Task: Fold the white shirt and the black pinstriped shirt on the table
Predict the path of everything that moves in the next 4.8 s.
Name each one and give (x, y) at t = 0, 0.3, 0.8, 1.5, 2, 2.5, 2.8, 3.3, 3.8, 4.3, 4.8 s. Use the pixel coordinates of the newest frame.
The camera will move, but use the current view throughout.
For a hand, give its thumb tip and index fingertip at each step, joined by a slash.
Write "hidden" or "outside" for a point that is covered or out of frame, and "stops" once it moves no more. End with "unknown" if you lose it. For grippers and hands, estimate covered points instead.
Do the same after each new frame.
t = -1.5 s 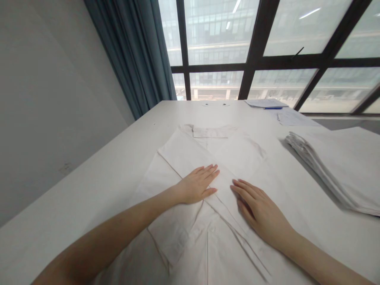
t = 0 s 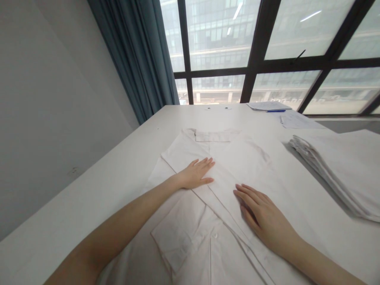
left hand: (213, 179)/(214, 163) (198, 157)/(196, 146) (195, 146)/(190, 139) (190, 142)/(188, 138) (212, 179)/(209, 163) (213, 182)/(212, 166) (204, 175)/(203, 161) (193, 166)/(191, 155) (185, 160)/(182, 153) (215, 186)/(214, 169) (201, 173)/(198, 159)
right hand: (244, 207)/(233, 193) (243, 207)/(233, 193) (243, 208)/(233, 193) (243, 206)/(232, 193) (238, 216)/(224, 199) (238, 262)/(217, 222) (250, 212)/(235, 208) (247, 204)/(234, 192) stops

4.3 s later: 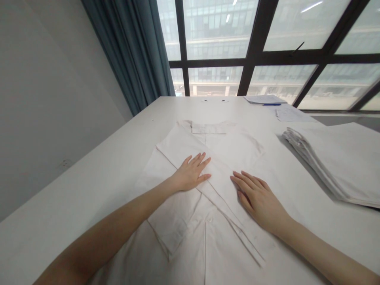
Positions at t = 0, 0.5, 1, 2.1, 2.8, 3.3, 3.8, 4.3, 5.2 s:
left hand: (211, 175)/(210, 160) (197, 164)/(194, 150) (183, 153)/(177, 143) (208, 174)/(209, 159) (205, 157)/(204, 148) (205, 158)/(204, 148) (204, 157)/(203, 148) (194, 151)/(191, 143) (210, 161)/(207, 149)
right hand: (240, 191)/(231, 179) (240, 191)/(230, 179) (240, 192)/(231, 179) (231, 219)/(212, 207) (231, 220)/(212, 206) (231, 219)/(212, 206) (231, 219)/(211, 207) (230, 219)/(212, 206) (233, 203)/(220, 190)

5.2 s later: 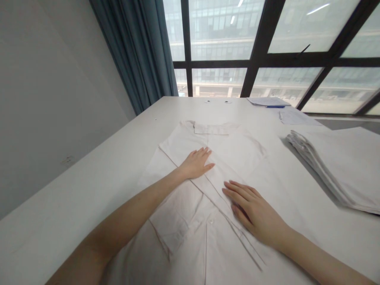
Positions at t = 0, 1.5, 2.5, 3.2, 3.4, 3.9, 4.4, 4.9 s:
white shirt: (208, 196) (208, 196) (210, 187) (210, 213) (210, 216) (215, 195) (215, 198) (216, 199)
left hand: (212, 162)/(209, 150) (191, 149)/(189, 142) (180, 125)/(180, 124) (139, 190)/(143, 190) (145, 185)/(155, 170) (167, 165)/(171, 153) (155, 172)/(159, 167) (159, 188)/(165, 180)
right hand: (235, 205)/(222, 192) (232, 217)/(215, 203) (248, 127)/(249, 127) (289, 201)/(285, 206) (285, 201)/(272, 198) (272, 173)/(261, 166) (282, 197)/(277, 185) (305, 191)/(301, 182)

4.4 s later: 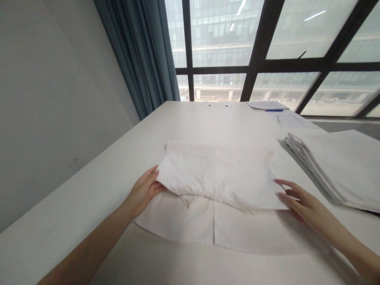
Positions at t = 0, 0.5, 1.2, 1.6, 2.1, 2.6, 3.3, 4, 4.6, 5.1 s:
left hand: (162, 172)/(165, 167) (166, 186)/(171, 179) (167, 185)/(168, 173) (186, 210)/(197, 199) (175, 212)/(187, 205) (161, 177)/(162, 173) (168, 183)/(168, 172) (163, 184)/(166, 173) (178, 209)/(194, 199) (181, 219)/(193, 206)
right hand: (278, 193)/(274, 183) (298, 188)/(296, 180) (267, 224)/(248, 207) (267, 216)/(252, 203) (272, 232)/(257, 225) (287, 192)/(286, 182) (286, 189)/(285, 180) (290, 195)/(284, 185) (271, 220)/(249, 210) (269, 227)/(250, 217)

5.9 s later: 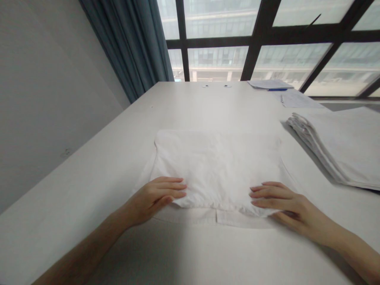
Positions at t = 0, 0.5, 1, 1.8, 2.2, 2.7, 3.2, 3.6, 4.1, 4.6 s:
left hand: (174, 199)/(186, 196) (154, 168)/(154, 160) (162, 173)/(162, 163) (161, 174)/(166, 164) (182, 208)/(197, 200) (174, 202)/(193, 200) (176, 204)/(185, 203) (177, 197)/(181, 196) (204, 193)/(212, 179) (202, 204)/(215, 187)
right hand: (268, 213)/(251, 205) (295, 173)/(290, 167) (285, 178)/(281, 167) (283, 185)/(276, 168) (260, 220)/(240, 209) (265, 214)/(251, 214) (267, 211)/(258, 213) (277, 209)/(270, 221) (237, 195)/(226, 179) (242, 212)/(228, 188)

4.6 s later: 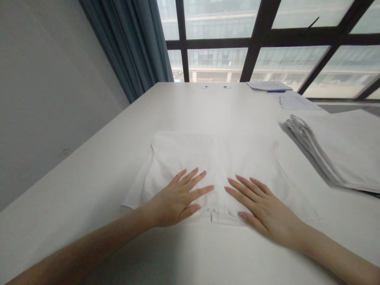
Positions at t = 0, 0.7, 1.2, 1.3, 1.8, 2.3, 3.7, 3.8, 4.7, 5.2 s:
left hand: (200, 206)/(213, 189) (184, 219)/(192, 187) (212, 182)/(219, 167) (212, 184)/(219, 167) (217, 199)/(221, 172) (200, 168)/(200, 152) (178, 140)/(175, 131) (170, 137)/(170, 131) (161, 132)/(162, 126) (160, 131)/(161, 125)
right hand: (239, 214)/(226, 189) (256, 223)/(241, 196) (231, 170)/(220, 161) (229, 172)/(219, 160) (256, 146)/(255, 138) (255, 147)/(255, 138) (257, 146)/(257, 137) (262, 144)/(265, 135) (267, 141)/(272, 130) (266, 144)/(269, 129)

